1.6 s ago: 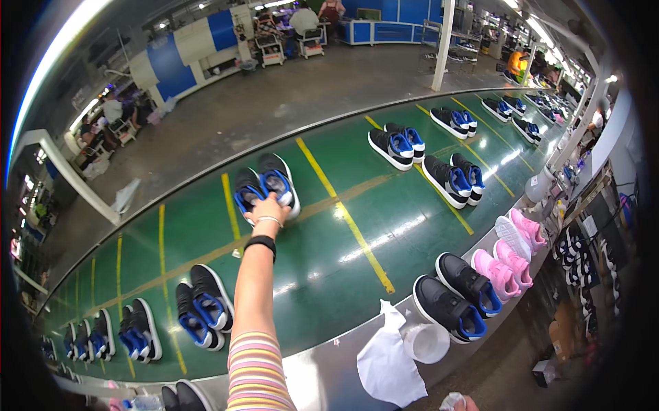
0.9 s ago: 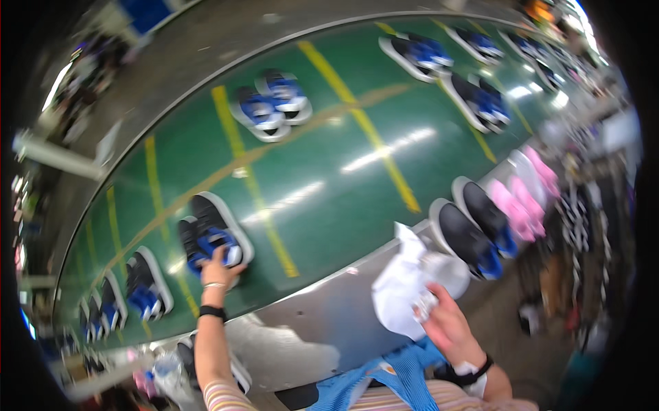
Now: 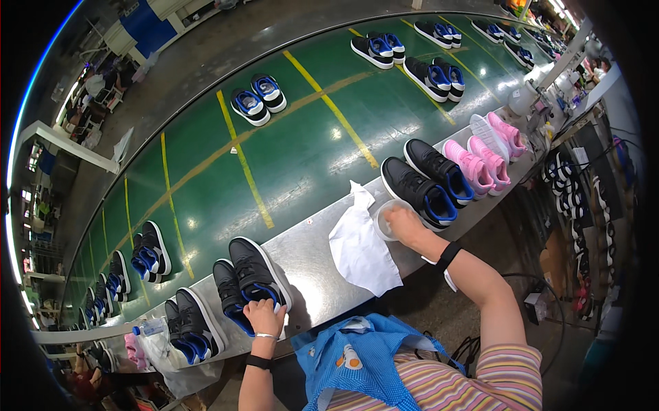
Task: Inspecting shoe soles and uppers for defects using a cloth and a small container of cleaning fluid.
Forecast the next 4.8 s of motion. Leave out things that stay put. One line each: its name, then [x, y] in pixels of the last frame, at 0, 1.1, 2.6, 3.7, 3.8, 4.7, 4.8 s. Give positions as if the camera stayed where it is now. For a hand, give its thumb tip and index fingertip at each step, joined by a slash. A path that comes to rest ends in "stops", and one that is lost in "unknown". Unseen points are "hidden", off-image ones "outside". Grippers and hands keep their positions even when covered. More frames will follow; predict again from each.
small white wiping cloth: hidden [283, 295] [307, 286] hidden hidden [398, 215] [401, 219]
black sneaker with blue lining: [259, 275] [287, 295] [293, 285] [306, 257] stops
black sneaker with blue lining: [234, 296] [241, 298] [241, 298] [242, 294] [240, 295] [264, 313] [266, 312]
left hand: [285, 310]/[273, 306] [305, 321]/[312, 323] [277, 307]/[292, 295] [264, 325]/[253, 326] [260, 326]/[251, 330] [265, 339]/[268, 332] [265, 336]/[269, 331]
right hand: [392, 220]/[391, 218] [289, 294]/[283, 293] [311, 290]/[308, 288] [392, 217]/[392, 216] [392, 215]/[392, 214] [407, 210]/[399, 205] [407, 220]/[398, 215]

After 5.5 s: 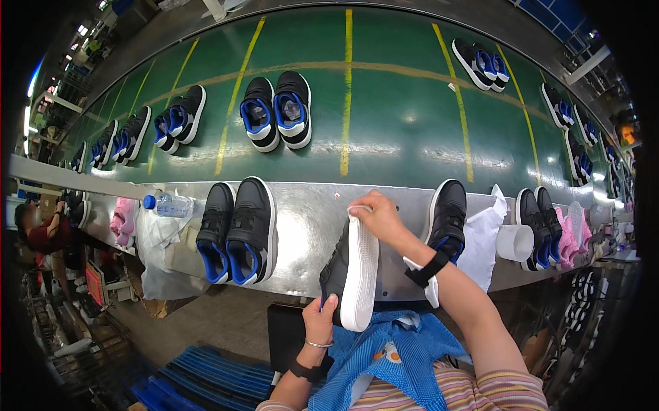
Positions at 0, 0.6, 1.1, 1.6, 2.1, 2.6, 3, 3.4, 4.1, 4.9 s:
small white wiping cloth: [356, 210] [355, 204] [380, 247] [403, 287] [464, 283] [486, 308] [496, 308] [479, 282] [447, 276] [370, 194]
black sneaker with blue lining: [447, 220] [447, 220] [447, 220] [447, 220] [447, 220] [461, 224] [478, 103] [489, 106] stops
black sneaker with blue lining: [351, 269] [328, 270] [363, 257] [395, 250] [406, 229] [450, 224] [454, 92] [464, 101] stops
black sneaker with blue lining: [292, 109] [292, 109] [292, 109] [292, 109] [292, 109] [292, 109] [292, 109] [326, 104] [378, 224] [364, 250]
black sneaker with blue lining: [259, 114] [259, 114] [259, 114] [259, 114] [259, 114] [259, 114] [259, 114] [291, 101] [336, 215] [329, 212]
left hand: [331, 296]/[337, 297] [295, 299]/[314, 287] [321, 281]/[341, 269] [390, 282]/[370, 268] [398, 273]/[389, 269] [436, 261]/[422, 241] [461, 147]/[458, 124] [326, 154]/[313, 134] [375, 271]/[361, 274] [354, 299]/[354, 294]
right hand: [353, 212]/[353, 209] [363, 200]/[359, 198] [386, 250]/[383, 244] [408, 273]/[398, 268] [473, 275]/[464, 270] [494, 300]/[487, 293] [503, 307]/[497, 298] [485, 276]/[477, 268] [453, 275]/[447, 265] [376, 192]/[373, 190]

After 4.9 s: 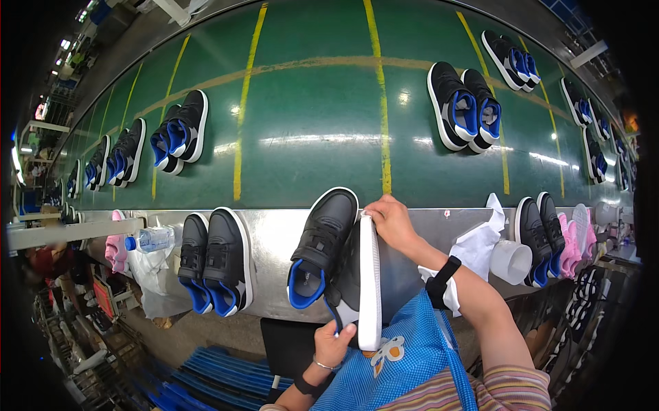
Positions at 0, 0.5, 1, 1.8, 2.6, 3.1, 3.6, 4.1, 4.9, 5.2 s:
small white wiping cloth: [364, 214] [411, 233] [414, 373] [362, 323] [291, 231] [292, 248] [350, 253] [346, 312] [444, 317] [448, 319]
black sneaker with blue lining: [357, 279] [360, 294] [410, 272] [397, 251] [397, 251] [397, 251] [397, 251] [397, 251] [390, 248] [406, 93]
black sneaker with blue lining: [321, 245] [321, 245] [321, 245] [303, 287] [304, 301] [292, 317] [323, 328] [295, 287] [347, 232] [360, 74]
left hand: [350, 324]/[351, 317] [329, 327]/[343, 310] [374, 295]/[388, 284] [306, 307]/[299, 310] [293, 322]/[306, 320] [285, 339]/[293, 322] [289, 341]/[312, 331] [282, 311]/[297, 299] [360, 268]/[339, 268] [374, 101]/[352, 97]
right hand: [371, 212]/[367, 209] [414, 238]/[409, 233] [428, 364]/[420, 360] [373, 327]/[364, 322] [298, 230]/[298, 229] [291, 250]/[290, 243] [351, 256]/[350, 250] [350, 310]/[342, 307] [455, 306]/[447, 304] [457, 311]/[450, 304]

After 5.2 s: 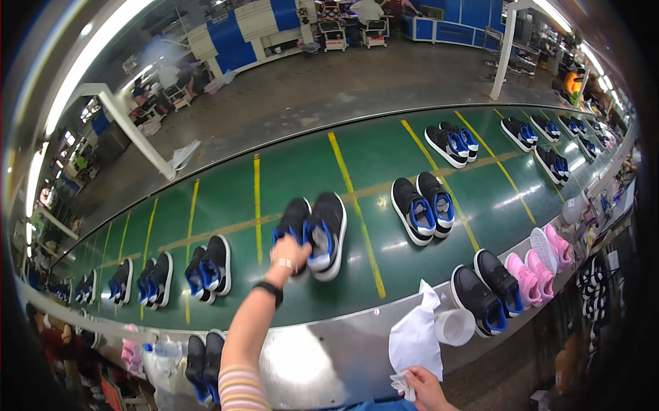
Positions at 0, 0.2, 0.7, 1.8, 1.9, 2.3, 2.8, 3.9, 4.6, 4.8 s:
small white wiping cloth: [403, 384] [411, 370] [405, 349] [373, 386] [357, 388] [306, 368] [322, 339] hidden [376, 361] [321, 401]
black sneaker with blue lining: [326, 235] [315, 172] [384, 163] stops
black sneaker with blue lining: [292, 232] [289, 174] [361, 164] stops
black sneaker with blue lining: [215, 362] [215, 362] [225, 359] [306, 352] [313, 362] [315, 374] [309, 377] [305, 372] [354, 337] [354, 337]
black sneaker with blue lining: [197, 367] [197, 367] [197, 367] [197, 367] [197, 367] [197, 367] [197, 367] [197, 367] [280, 356] [295, 382]
left hand: [307, 248]/[294, 247] [310, 189]/[300, 183] [265, 363]/[255, 349] [323, 386]/[310, 386] [324, 390]/[312, 396] [305, 399]/[315, 407] [285, 398]/[300, 399] [280, 391]/[293, 386] [302, 390]/[291, 393] [288, 403]/[297, 410]
right hand: [407, 377]/[401, 374] [414, 372]/[409, 368] [407, 356]/[401, 345] [378, 383]/[374, 374] [364, 389]/[359, 382] [312, 363]/[307, 362] [324, 337]/[323, 334] [297, 406]/[287, 405] [383, 350]/[374, 343] [334, 401]/[323, 397]

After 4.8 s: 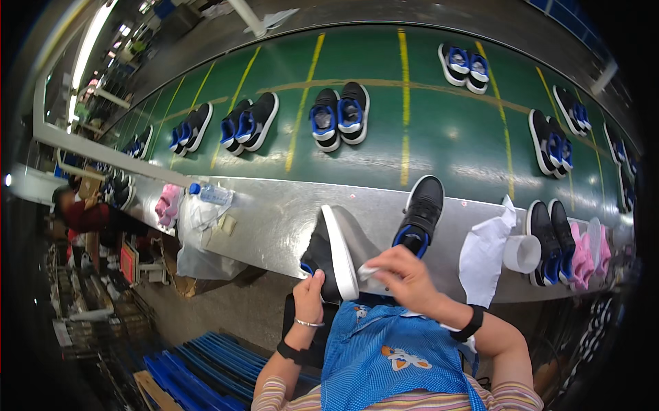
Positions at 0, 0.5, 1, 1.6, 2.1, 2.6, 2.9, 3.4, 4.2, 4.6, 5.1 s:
small white wiping cloth: [367, 271] [315, 242] [339, 217] [337, 232] [352, 271] [430, 277] [462, 298] [516, 278] [495, 248] [513, 249] [376, 280]
black sneaker with blue lining: [419, 217] [419, 217] [419, 217] [419, 217] [419, 217] [412, 222] [439, 211] [513, 133] stops
black sneaker with blue lining: [329, 254] [324, 271] [318, 266] [305, 255] [309, 230] [373, 216] [396, 202] [482, 112] [491, 122] stops
black sneaker with blue lining: [353, 112] [353, 112] [353, 112] [353, 112] [353, 112] [353, 112] [353, 112] [353, 112] [357, 181] [346, 230] [372, 253]
black sneaker with blue lining: [324, 119] [324, 119] [324, 119] [324, 119] [324, 119] [324, 119] [324, 119] [324, 119] [320, 171] [307, 227] [315, 228]
left hand: [319, 271]/[325, 283] [304, 289]/[317, 288] [291, 290]/[306, 283] [288, 281]/[301, 271] [308, 256]/[315, 266] [396, 276]/[390, 251] [427, 254]/[417, 233] [463, 154]/[473, 132] [332, 226]/[328, 206] [351, 272]/[339, 260] [357, 274]/[363, 283]
right hand: [379, 276]/[371, 266] [325, 237]/[317, 236] [343, 219]/[343, 220] [338, 227]/[333, 222] [351, 264]/[346, 260] [436, 274]/[427, 267] [469, 294]/[463, 286] [520, 276]/[524, 269] [501, 250]/[498, 247] [523, 250]/[521, 244] [384, 278]/[380, 273]

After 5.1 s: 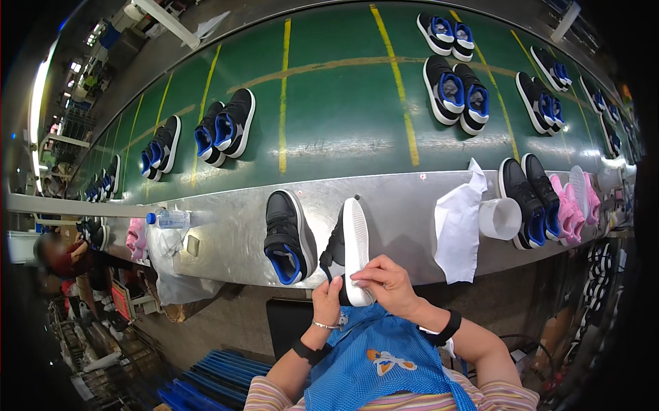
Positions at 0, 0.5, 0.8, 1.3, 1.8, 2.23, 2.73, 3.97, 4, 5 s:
small white wiping cloth: [356, 281] [363, 210] [372, 210] [373, 233] [350, 263] [381, 269] [483, 213] [293, 289] [291, 283] [281, 220]
black sneaker with blue lining: [348, 252] [345, 257] [336, 253] [340, 256] [339, 245] [360, 206] [389, 219] stops
black sneaker with blue lining: [287, 236] [287, 236] [287, 236] [287, 236] [287, 236] [287, 236] [277, 237] [300, 266] [300, 268] [280, 274]
left hand: [337, 275]/[346, 282] [325, 286]/[335, 287] [302, 275]/[318, 269] [310, 277]/[324, 271] [310, 264]/[324, 257] [359, 241]/[348, 255] [326, 267]/[315, 251] [289, 287]/[298, 288] [289, 288]/[298, 287] [263, 293]/[274, 280]
right hand: [365, 277]/[358, 273] [363, 208]/[361, 205] [374, 207]/[370, 202] [377, 229]/[371, 225] [359, 266]/[350, 260] [391, 258]/[383, 249] [488, 216]/[487, 212] [302, 293]/[295, 290] [301, 287]/[294, 284] [284, 225]/[282, 222]

